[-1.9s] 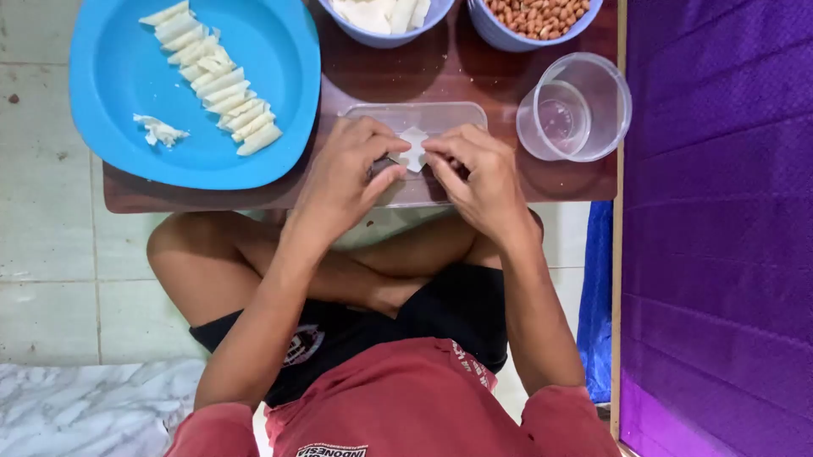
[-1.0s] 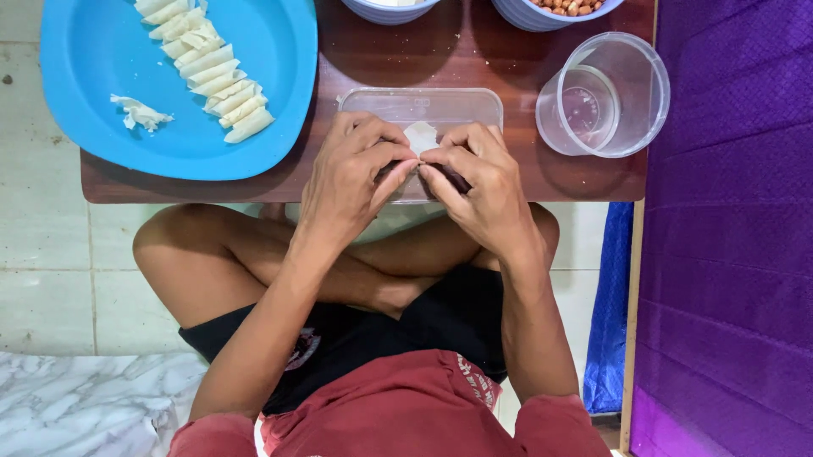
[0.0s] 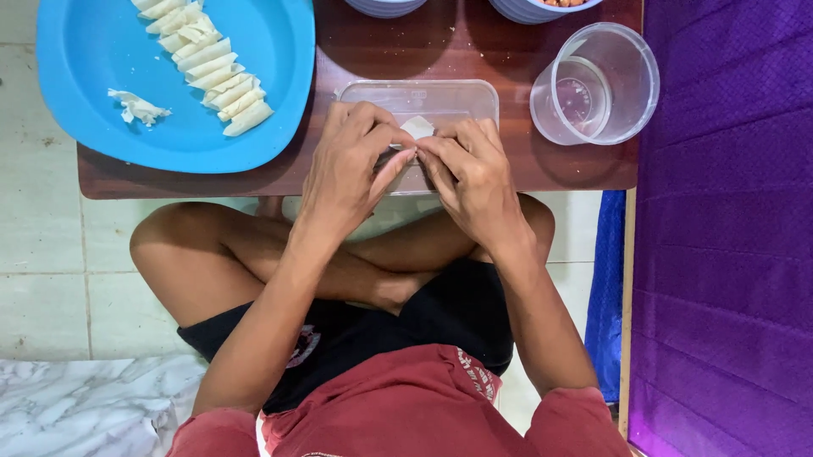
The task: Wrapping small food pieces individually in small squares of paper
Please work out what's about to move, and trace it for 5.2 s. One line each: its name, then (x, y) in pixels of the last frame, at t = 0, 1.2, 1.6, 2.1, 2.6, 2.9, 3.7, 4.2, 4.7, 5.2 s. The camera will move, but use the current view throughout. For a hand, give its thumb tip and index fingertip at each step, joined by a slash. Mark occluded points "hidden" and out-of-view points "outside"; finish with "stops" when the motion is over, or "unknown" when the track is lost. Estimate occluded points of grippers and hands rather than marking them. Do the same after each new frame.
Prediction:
small white paper wrapper: (415, 131) (413, 132) (417, 129) (417, 129) (400, 126) (401, 124) (404, 127) (398, 139) (407, 135) (403, 144)
left hand: (412, 149)/(409, 146) (408, 145)/(406, 134) (410, 140)/(406, 130) (408, 135)/(410, 117) (406, 140)/(399, 137) (403, 139)/(398, 138) (407, 144)/(400, 142) (413, 152)/(392, 138) (414, 157)/(396, 131) (405, 143)/(392, 129)
right hand: (422, 146)/(418, 146) (415, 144)/(418, 141) (419, 142)/(418, 136) (424, 133)/(426, 132) (411, 135)/(405, 136) (411, 134)/(404, 132) (415, 139)/(407, 139) (413, 149)/(394, 144) (417, 138)/(396, 155) (416, 133)/(401, 136)

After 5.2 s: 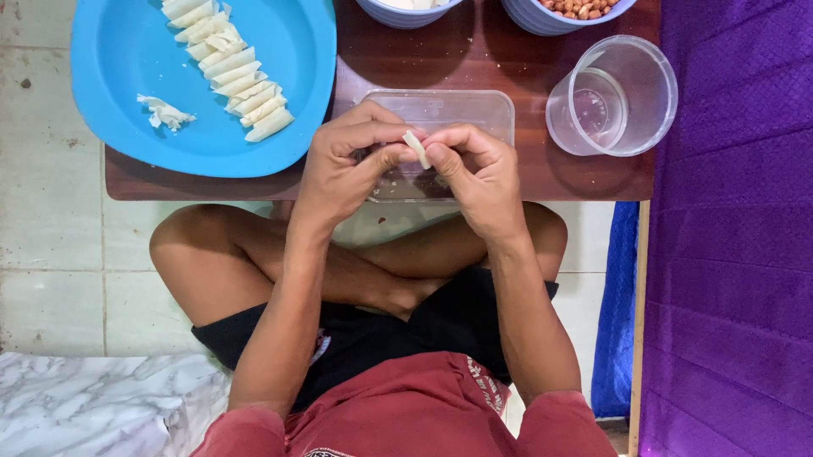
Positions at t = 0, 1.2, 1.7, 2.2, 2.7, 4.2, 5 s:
small white paper wrapper: (417, 149) (418, 120) (434, 127) (524, 135) (546, 141) (562, 155) (567, 160)
left hand: (418, 148)/(407, 133) (429, 136)/(427, 133) (433, 139)/(431, 139) (521, 147)/(519, 153) (541, 152)/(546, 151) (552, 161)/(563, 159) (555, 167)/(562, 165)
right hand: (431, 138)/(415, 140) (433, 134)/(428, 126) (507, 115)/(493, 95) (548, 161)/(593, 142) (565, 195)/(588, 154) (570, 167)/(578, 148) (597, 160)/(583, 159)

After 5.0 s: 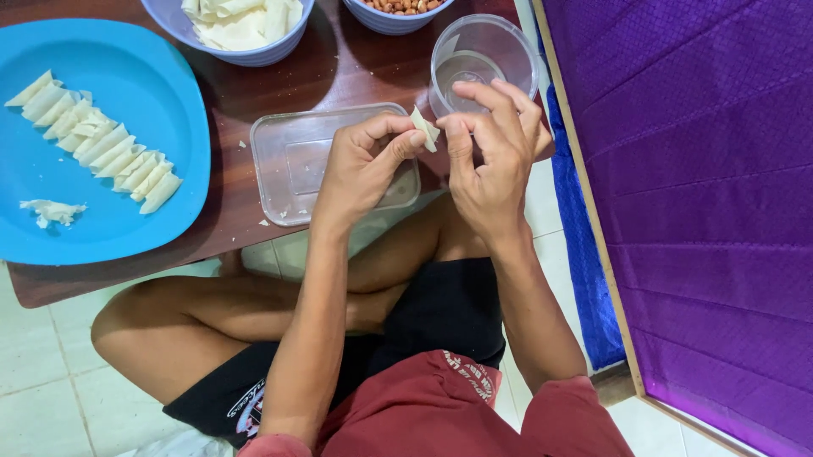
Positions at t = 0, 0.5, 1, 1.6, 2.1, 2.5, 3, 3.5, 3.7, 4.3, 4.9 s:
small white paper wrapper: (424, 129) (421, 124) (415, 128) (424, 153) (367, 165) (311, 171) (297, 170) (297, 176) (301, 173) (300, 172) (283, 158)
left hand: (420, 139)/(426, 136) (420, 137)/(424, 132) (428, 142)/(419, 133) (435, 177)/(415, 148) (365, 163)/(364, 155) (324, 176)/(324, 163) (307, 172)/(294, 142) (310, 182)/(309, 167) (311, 178)/(309, 166) (300, 180)/(292, 164) (233, 190)/(245, 203)
right hand: (444, 122)/(436, 124) (434, 142)/(426, 127) (427, 149)/(416, 133) (428, 166)/(419, 160) (372, 169)/(366, 166) (326, 172)/(320, 169) (315, 170)/(311, 166) (314, 177)/(314, 171) (315, 176)/(312, 163) (320, 173)/(321, 168) (306, 158)/(302, 149)

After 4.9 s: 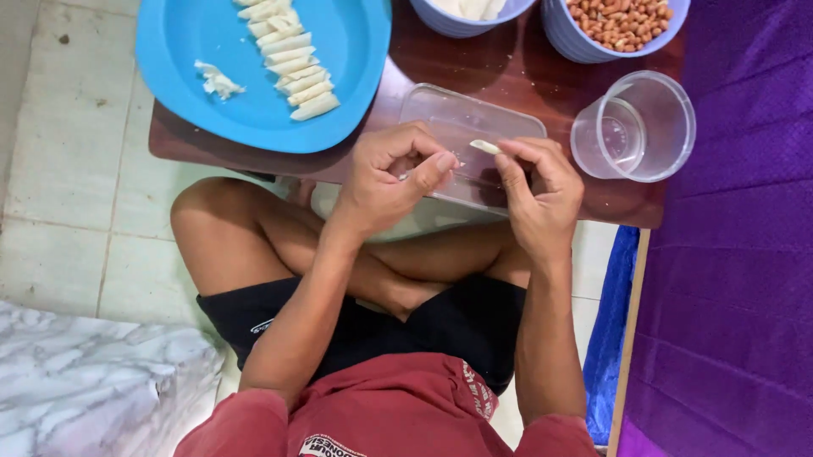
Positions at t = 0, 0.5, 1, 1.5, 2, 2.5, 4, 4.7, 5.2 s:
small white paper wrapper: (486, 147) (396, 137) (302, 95) outside (252, 3) (237, 3) stops
left hand: (453, 158)/(450, 172) (316, 148)/(313, 133) (279, 177)/(284, 166) (230, 22)/(235, 4) (230, 15)/outside (167, 30)/(177, 5) (152, 61)/(151, 25) (380, 168)/(383, 135) (389, 119)/(390, 102)
right hand: (497, 155)/(500, 146) (410, 141)/(408, 126) (337, 104)/(328, 95) (274, 3)/outside outside (240, 128)/(219, 117) (226, 113)/(207, 90) (420, 150)/(417, 136) (479, 165)/(471, 148)

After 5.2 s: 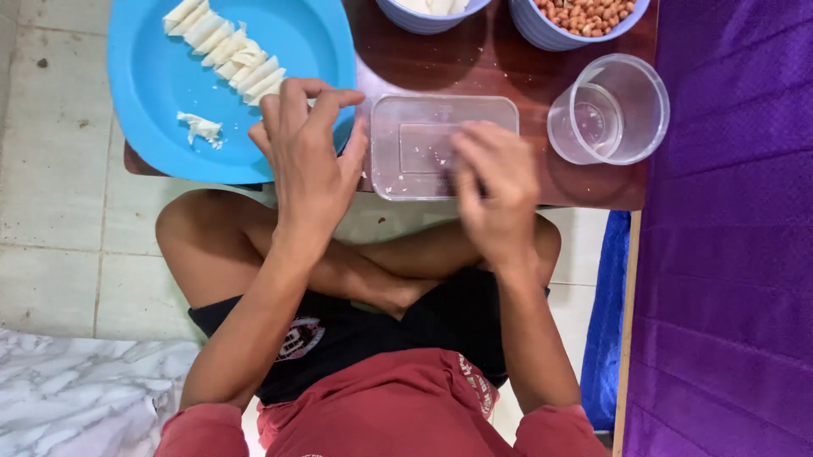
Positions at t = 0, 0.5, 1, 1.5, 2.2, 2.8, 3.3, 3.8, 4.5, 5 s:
left hand: (362, 116)/(360, 100) (487, 208)/(486, 155) (483, 172)/(471, 123) (524, 180)/(523, 142) (505, 183)/(486, 118) (460, 206)/(450, 149) (441, 232)/(439, 168) (428, 208)/(423, 134) (408, 201)/(420, 144) (397, 127)/(430, 64)
right hand: (459, 154)/(449, 138) (526, 169)/(527, 152) (531, 168)/(539, 141) (522, 174)/(529, 144) (525, 180)/(524, 156) (526, 182)/(521, 161) stops

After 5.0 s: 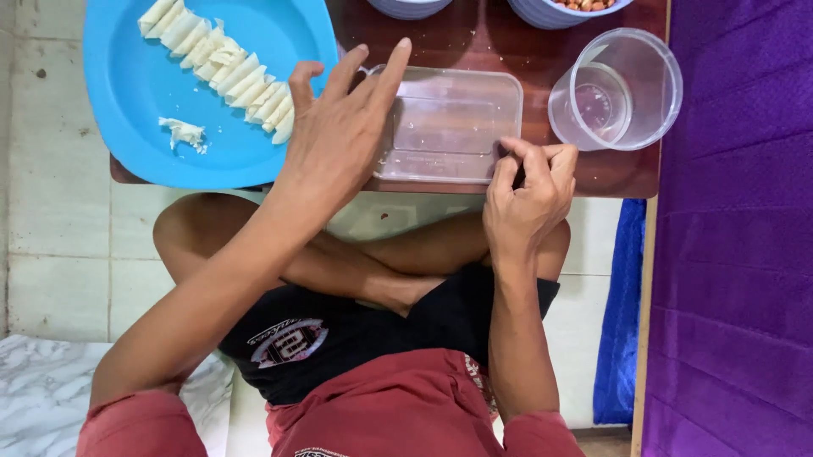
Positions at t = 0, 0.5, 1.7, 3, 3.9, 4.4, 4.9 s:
left hand: (374, 112)/(398, 42) (372, 169)/(405, 117) (363, 174)/(397, 116) (364, 182)/(406, 134) (360, 172)/(401, 133) (366, 161)/(402, 128) (441, 113)/(454, 96)
right hand: (511, 160)/(502, 142) (511, 158)/(504, 142) (509, 159)/(500, 141) (507, 158)/(500, 140) (507, 157)/(499, 140) (507, 158)/(499, 142) (500, 121)/(499, 139)

